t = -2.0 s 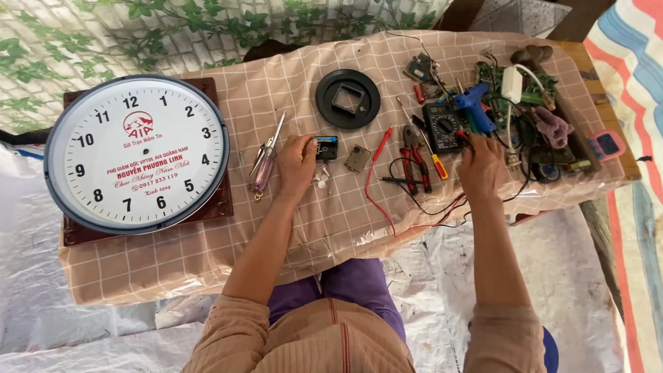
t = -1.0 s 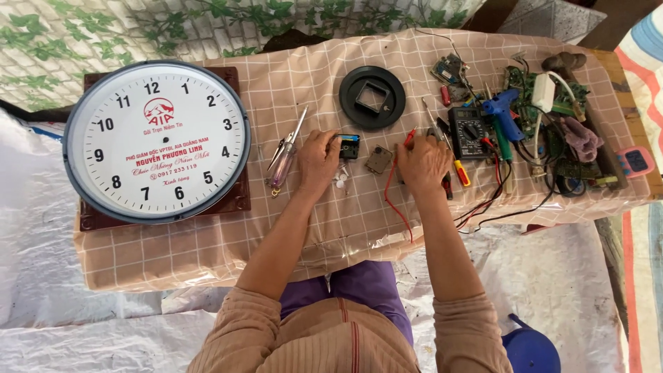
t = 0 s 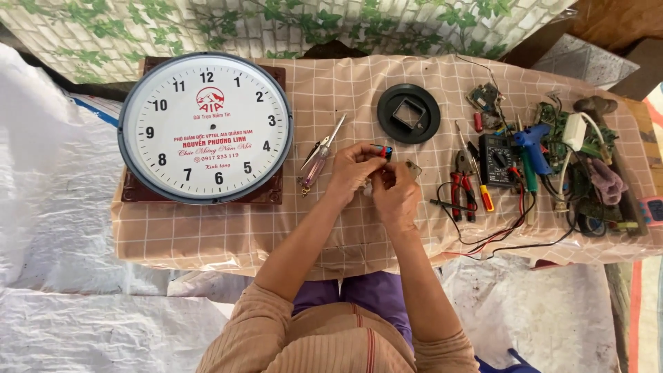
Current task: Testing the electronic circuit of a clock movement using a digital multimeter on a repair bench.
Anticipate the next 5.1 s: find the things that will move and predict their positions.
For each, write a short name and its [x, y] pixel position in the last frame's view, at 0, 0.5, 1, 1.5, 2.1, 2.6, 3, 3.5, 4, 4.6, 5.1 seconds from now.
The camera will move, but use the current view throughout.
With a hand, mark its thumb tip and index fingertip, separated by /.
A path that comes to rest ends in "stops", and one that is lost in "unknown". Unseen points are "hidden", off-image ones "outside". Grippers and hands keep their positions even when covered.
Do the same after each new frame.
red multimeter probe: [387, 157] [363, 165] [414, 157] [417, 149] [415, 152] [411, 157] [408, 157] [404, 160] [402, 160] [403, 158] [398, 162]
black multimeter probe: [445, 204] [445, 204] [445, 204] [445, 204] [445, 204] [445, 204] [445, 204] [445, 204] [445, 204] [452, 210] [441, 189]
black clock movement with blue battery: [383, 154] [379, 157] [427, 157] [417, 146] [419, 145] [409, 148] [400, 155] stops
left hand: [387, 159]/[382, 151] [368, 161]/[366, 155] [409, 157]/[414, 150] [407, 151]/[411, 145] [406, 153]/[410, 148] [403, 157]/[404, 151] [402, 158]/[402, 152] [398, 162]/[397, 156] stops
right hand: [378, 173]/[385, 169] [380, 173]/[382, 141] [432, 170]/[436, 140] [422, 159]/[425, 127] [428, 160]/[430, 125] [415, 165]/[424, 128] [426, 164]/[437, 139] [473, 213]/[480, 206] [486, 211]/[495, 204] [458, 216]/[461, 205] [437, 195]/[441, 190]

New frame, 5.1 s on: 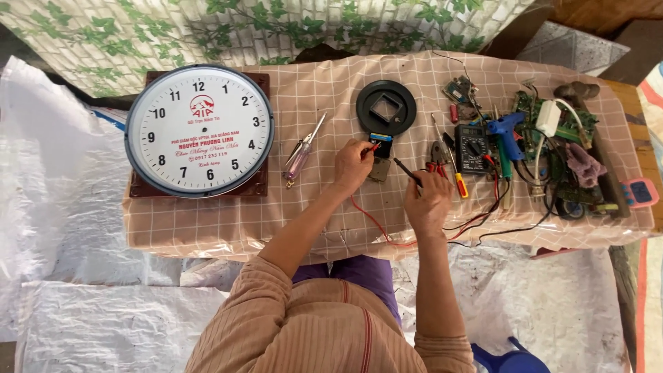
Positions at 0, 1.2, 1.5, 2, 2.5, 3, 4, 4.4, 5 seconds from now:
black multimeter probe: [408, 173] [386, 166] [385, 166] [385, 166] [382, 165] [382, 164] [382, 167] stops
left hand: [372, 152]/[373, 147] [362, 157]/[363, 153] [361, 157]/[362, 154] [361, 151]/[362, 149] [362, 150]/[362, 149] [361, 157]/[363, 154] [361, 163]/[361, 161] stops
right hand: [411, 180]/[413, 175] [388, 169]/[389, 166] [387, 170]/[388, 167] [386, 168]/[388, 166] [385, 169]/[385, 167] [388, 169]/[389, 167] [389, 174]/[388, 171] stops

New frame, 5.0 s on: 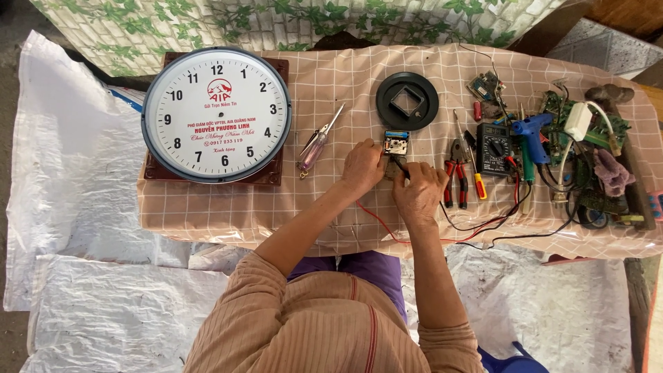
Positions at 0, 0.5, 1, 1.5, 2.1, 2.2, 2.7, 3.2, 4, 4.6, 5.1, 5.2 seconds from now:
red multimeter probe: [381, 154] [382, 153] [381, 138] [381, 139] stops
black multimeter probe: [401, 167] [415, 164] [415, 157] [417, 150] [416, 150] [416, 150] [412, 158] [403, 160] stops
left hand: [381, 161]/[377, 159] [384, 159]/[380, 158] [380, 142]/[380, 140] [380, 144]/[379, 143] [381, 144]/[380, 141] [381, 144]/[380, 142] [378, 143]/[378, 141] [378, 144]/[378, 142] [379, 146]/[377, 145] stops
right hand: [404, 174]/[405, 171] [419, 172]/[419, 168] [418, 166]/[418, 161] [422, 159]/[422, 153] [419, 159]/[419, 155] [419, 159]/[419, 155] [415, 165]/[415, 160] [404, 166]/[405, 162] [401, 167]/[402, 161] [401, 166]/[402, 162] stops

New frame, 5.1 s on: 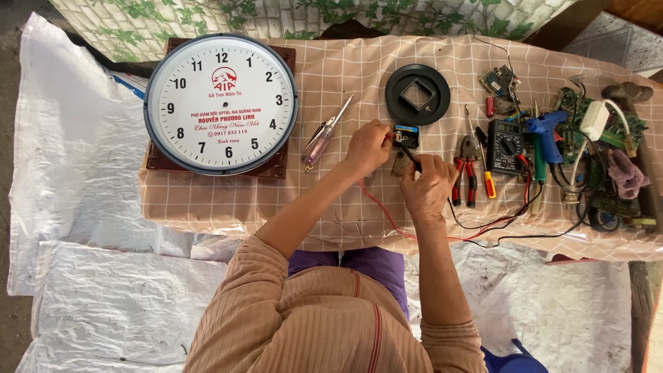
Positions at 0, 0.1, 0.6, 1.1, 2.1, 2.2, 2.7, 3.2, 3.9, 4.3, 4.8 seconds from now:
red multimeter probe: [388, 137] [389, 139] [390, 154] [388, 153] [389, 152] [390, 152] [385, 152] [387, 141] stops
left hand: [388, 141]/[387, 140] [388, 145]/[389, 143] [390, 156]/[388, 155] [387, 156]/[384, 157] [389, 155]/[385, 155] [389, 155]/[385, 155] [387, 155]/[384, 155] [386, 145]/[383, 143] stops

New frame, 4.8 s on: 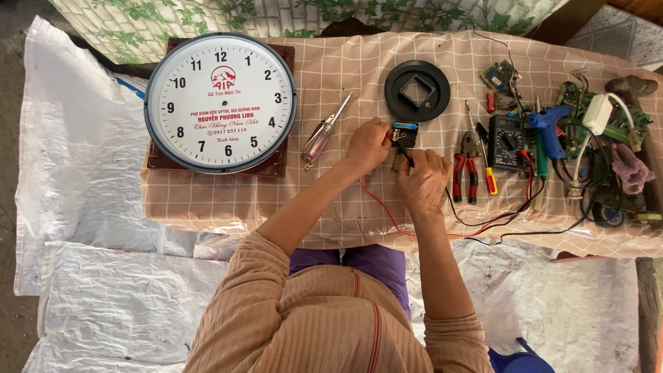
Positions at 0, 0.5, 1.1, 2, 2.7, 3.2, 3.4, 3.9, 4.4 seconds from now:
red multimeter probe: [387, 135] [407, 128] [473, 142] [466, 153] [485, 131] [520, 134] [530, 129] [522, 126] [521, 127]
black multimeter probe: [405, 153] [448, 148] [491, 162] [476, 159] [502, 149] [526, 147] [536, 143] hidden hidden
left hand: [387, 139]/[386, 138] [408, 134]/[406, 120] [488, 152]/[484, 126] [484, 155]/[474, 136] [504, 127]/[487, 111] [547, 136]/[534, 125] [532, 141]/[520, 122] [402, 148]/[406, 127] [380, 156]/[387, 131]
right hand: [408, 162]/[409, 156] [448, 155]/[451, 149] [482, 166]/[487, 160] [511, 139]/[519, 140] [526, 147]/[523, 137] [525, 145]/[530, 135] [531, 145]/[537, 135] [520, 144]/[526, 143] [439, 164]/[447, 151]

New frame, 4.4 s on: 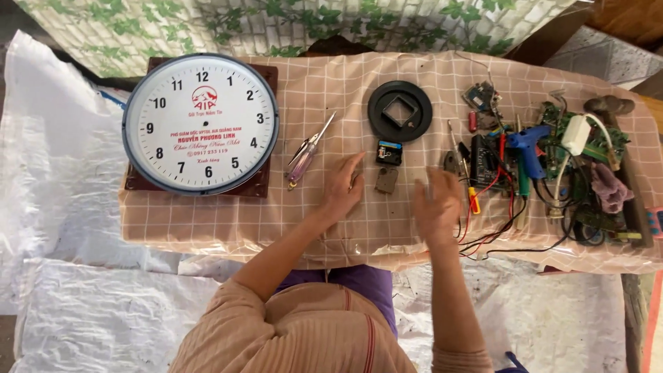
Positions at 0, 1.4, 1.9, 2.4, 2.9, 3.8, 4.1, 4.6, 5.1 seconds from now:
black clock movement with blue battery: [390, 153] [378, 155] [367, 159] [359, 158] [354, 155] [352, 152] [353, 153] stops
translucent gray movement cover: [386, 180] [386, 180] [386, 180] [374, 192] [387, 188] [390, 183] [390, 183] hidden hidden
small white plastic gear: hidden hidden hidden hidden [346, 186] [349, 179] [355, 179] [357, 168] [352, 162]
left hand: [360, 176]/[366, 153] [352, 155]/[356, 138] [354, 155]/[359, 142] [347, 149]/[354, 139] [342, 144]/[347, 134] [339, 142]/[345, 133] [340, 144]/[347, 134] [342, 146]/[349, 136] [343, 149]/[349, 138]
right hand: [418, 184]/[426, 172] [393, 164]/[392, 160] [380, 166]/[378, 162] [372, 189]/[378, 177] [385, 185]/[391, 170] [351, 177]/[352, 172] [359, 179]/[358, 175] [364, 168]/[361, 168] [357, 161]/[356, 160]

